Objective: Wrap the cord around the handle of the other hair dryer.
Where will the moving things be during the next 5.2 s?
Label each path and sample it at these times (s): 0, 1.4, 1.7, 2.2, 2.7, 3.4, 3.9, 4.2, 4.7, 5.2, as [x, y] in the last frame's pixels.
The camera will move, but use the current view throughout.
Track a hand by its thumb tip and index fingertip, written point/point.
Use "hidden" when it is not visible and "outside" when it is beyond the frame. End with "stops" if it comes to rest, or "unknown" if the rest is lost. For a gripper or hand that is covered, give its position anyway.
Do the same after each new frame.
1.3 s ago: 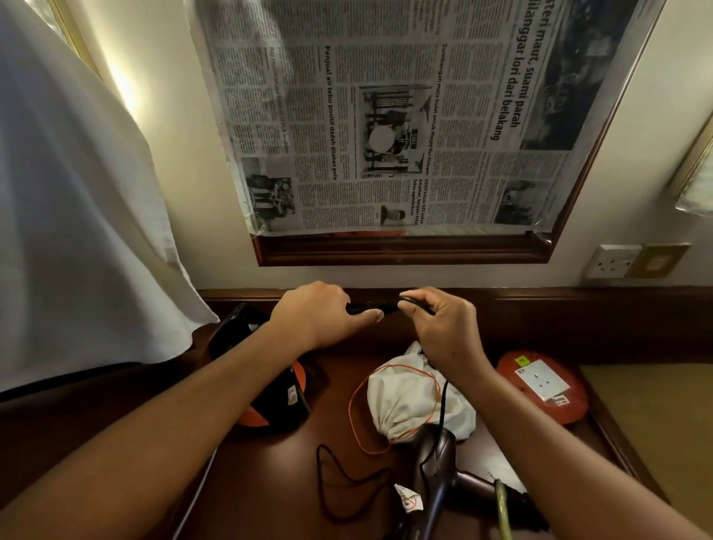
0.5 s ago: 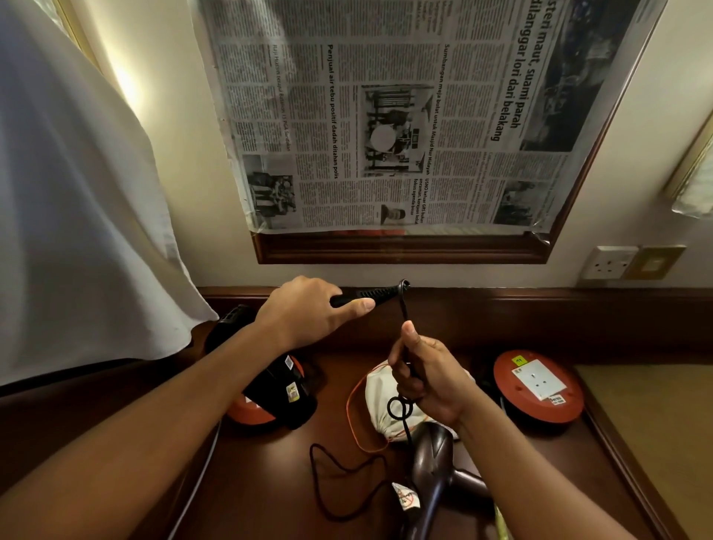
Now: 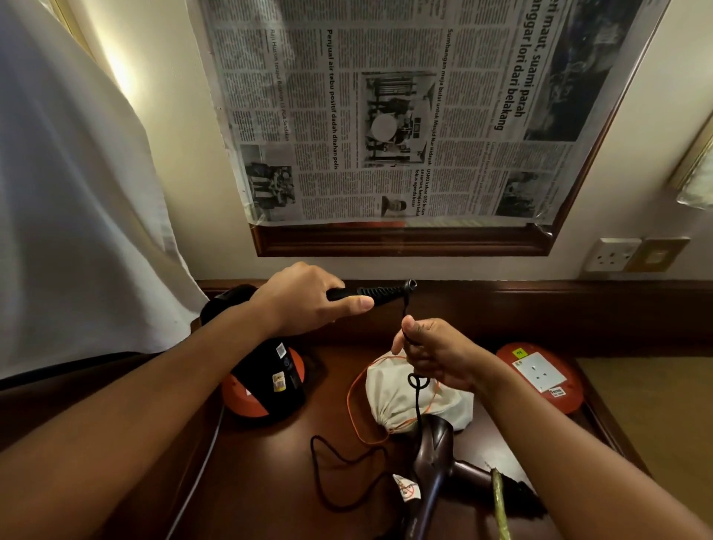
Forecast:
black hair dryer: [263, 365] [226, 382] [243, 404] [252, 402] [247, 395] [221, 381] [228, 390] [228, 395] [231, 406] [252, 402]
black hair dryer power cord: [417, 384] [391, 372] [391, 383] [364, 396] [369, 396] [394, 374] [402, 366] [403, 366] [404, 379] [382, 392]
left hand: [374, 297]/[331, 315] [345, 321]/[302, 324] [353, 327]/[308, 335] [350, 319]/[306, 336] [352, 315]/[311, 332] [347, 324]/[307, 326] [353, 351]/[316, 346] [353, 355]/[311, 351] [350, 339]/[305, 345] [356, 320]/[312, 332]
right hand: [400, 318]/[393, 350] [379, 293]/[383, 300] [377, 326]/[372, 321] [374, 353]/[365, 375] [381, 343]/[368, 366] [379, 318]/[381, 337] [386, 313]/[382, 313] [388, 312]/[381, 309] [376, 322]/[360, 314] [389, 342]/[379, 343]

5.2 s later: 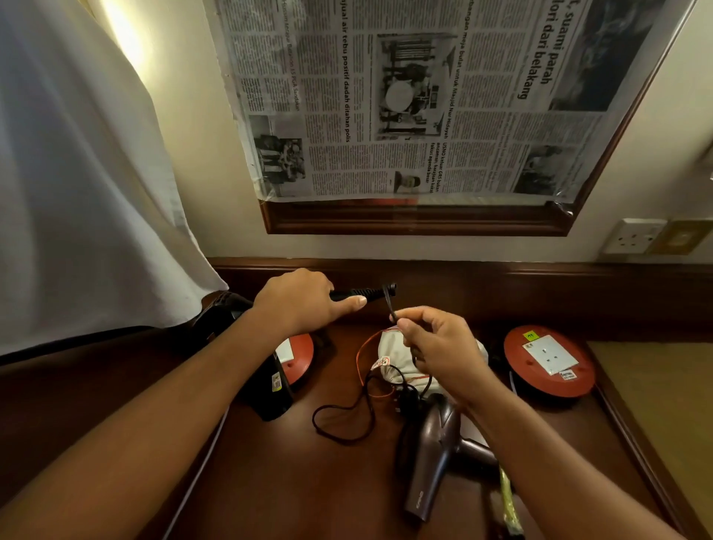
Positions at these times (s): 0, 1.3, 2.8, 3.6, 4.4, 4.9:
black hair dryer: [263, 376] [255, 352] [237, 389] [250, 394] [240, 381] [232, 387]
black hair dryer power cord: [392, 370] [379, 400] [443, 379] [375, 401] [377, 399] [449, 376]
left hand: [367, 297]/[323, 308] [365, 266]/[314, 286] [369, 330]/[323, 332] [359, 306]/[313, 321] [367, 305]/[327, 322] [368, 335]/[334, 338]
right hand: [400, 320]/[390, 321] [390, 336]/[388, 351] [393, 280]/[400, 285] [383, 348]/[373, 348] [386, 340]/[381, 362] [394, 319]/[394, 321]

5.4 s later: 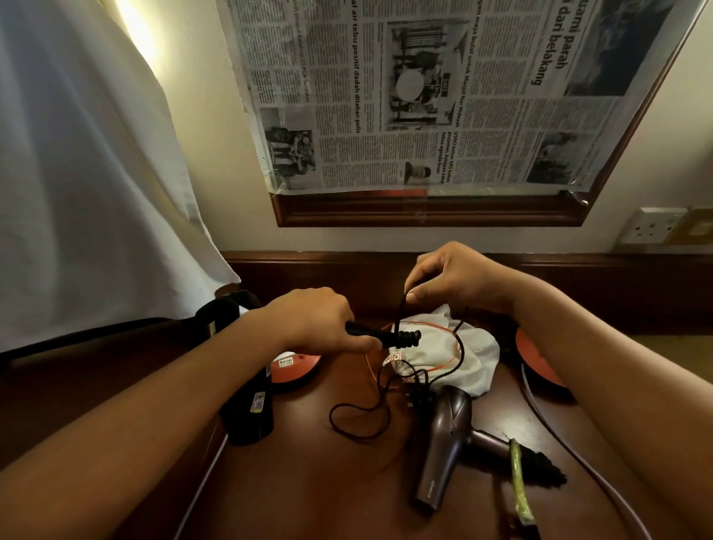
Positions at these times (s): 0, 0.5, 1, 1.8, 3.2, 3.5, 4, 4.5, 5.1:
black hair dryer: [245, 387] [255, 397] [271, 385] [270, 373] [255, 396] [257, 398] [269, 391] [272, 380] [271, 380]
black hair dryer power cord: [458, 356] [444, 374] [394, 388] [396, 397] [453, 359] [434, 359] [408, 377] [387, 397] [392, 402]
left hand: [380, 340]/[335, 340] [375, 327]/[329, 335] [374, 302]/[332, 317] [388, 292]/[342, 309] [392, 341]/[348, 341] [384, 336]/[343, 341] [382, 311]/[336, 322] [386, 301]/[342, 305] [398, 306]/[352, 320]
right hand: [407, 298]/[403, 296] [395, 315]/[389, 312] [398, 323]/[393, 330] [393, 331]/[386, 355] [403, 288]/[402, 295] [398, 294]/[393, 299] [408, 300]/[416, 338] [397, 322]/[408, 357] [393, 333]/[396, 362]

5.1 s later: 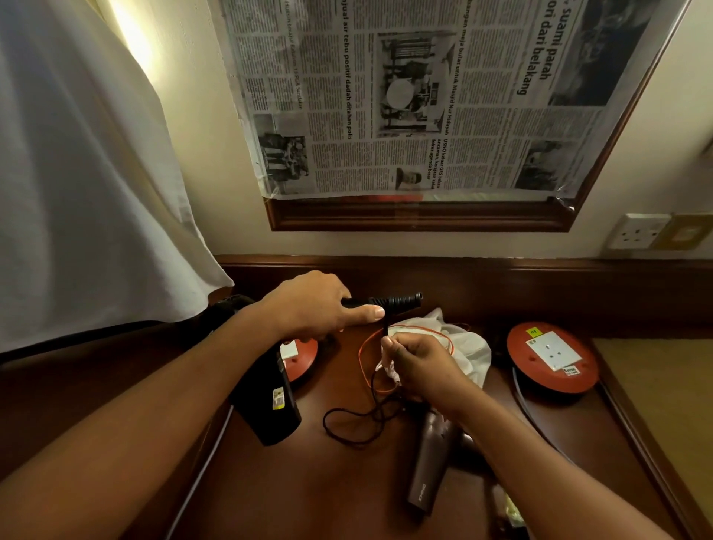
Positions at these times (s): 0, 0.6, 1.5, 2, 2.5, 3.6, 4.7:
black hair dryer: [261, 381] [247, 382] [238, 396] [245, 420] [249, 427] [275, 354] [260, 342]
black hair dryer power cord: [381, 403] [384, 383] [425, 361] [426, 367] [387, 394] [371, 401] [367, 394]
left hand: [386, 308]/[342, 322] [373, 331]/[350, 326] [360, 360]/[335, 350] [362, 378]/[338, 364] [359, 371]/[329, 365] [369, 314]/[344, 310] [368, 314]/[348, 311]
right hand: [382, 335]/[385, 364] [392, 320]/[389, 342] [392, 303]/[393, 308] [386, 315]/[388, 318] [375, 345]/[377, 348] [376, 342]/[362, 347] [385, 313]/[380, 323]

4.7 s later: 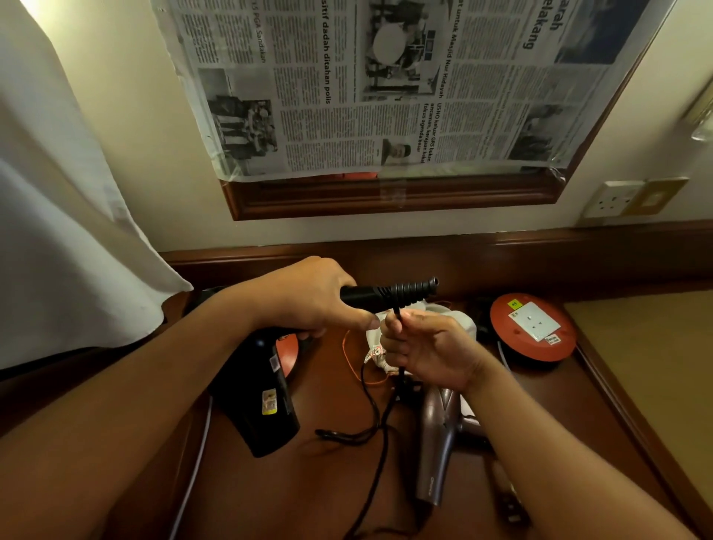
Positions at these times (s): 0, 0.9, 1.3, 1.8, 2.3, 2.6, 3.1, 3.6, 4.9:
black hair dryer: [250, 373] [223, 388] [232, 387] [237, 388] [244, 377] [245, 374] [253, 373] [246, 369] [221, 397]
black hair dryer power cord: [387, 414] [416, 364] [409, 365] [415, 377] [404, 406] [414, 422] [387, 439] [383, 433] [447, 383]
left hand: [380, 322]/[352, 319] [359, 357]/[329, 345] [362, 347]/[332, 336] [360, 337]/[327, 328] [362, 320]/[326, 315] [360, 313]/[326, 311] [370, 319]/[340, 315] [365, 319]/[339, 317] [354, 358]/[339, 351]
right hand: [394, 316]/[392, 329] [379, 309]/[409, 299] [379, 297]/[383, 299] [380, 320]/[378, 328] [367, 351]/[370, 352] [383, 325]/[360, 344] [375, 343]/[365, 358] [372, 349]/[363, 373] [382, 285]/[380, 285]

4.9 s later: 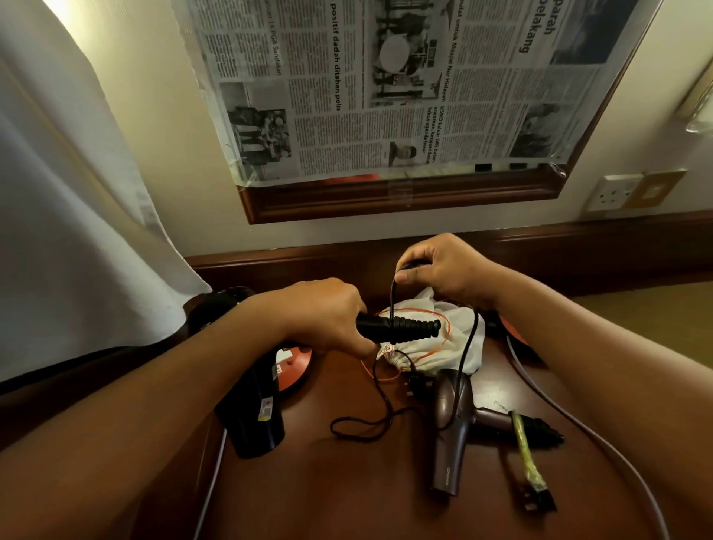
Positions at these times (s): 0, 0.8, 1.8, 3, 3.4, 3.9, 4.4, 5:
black hair dryer: [250, 384] [278, 391] [284, 375] [274, 393] [278, 394] [294, 394] [310, 388] [331, 324]
black hair dryer power cord: [461, 367] [459, 395] [399, 435] [468, 372] [400, 391] [388, 409] [390, 413] [392, 406]
left hand: [372, 346]/[357, 340] [380, 339]/[354, 329] [383, 312]/[360, 309] [385, 360]/[370, 344] [383, 355]/[371, 346] [396, 354]/[372, 346] [413, 310]/[390, 285] [336, 331]/[295, 287]
right hand: [395, 278]/[393, 278] [399, 300]/[397, 306] [397, 342]/[387, 366] [398, 312]/[402, 318] [404, 314]/[400, 312] [407, 356]/[414, 321] [421, 333]/[427, 310] [439, 331]/[445, 307]

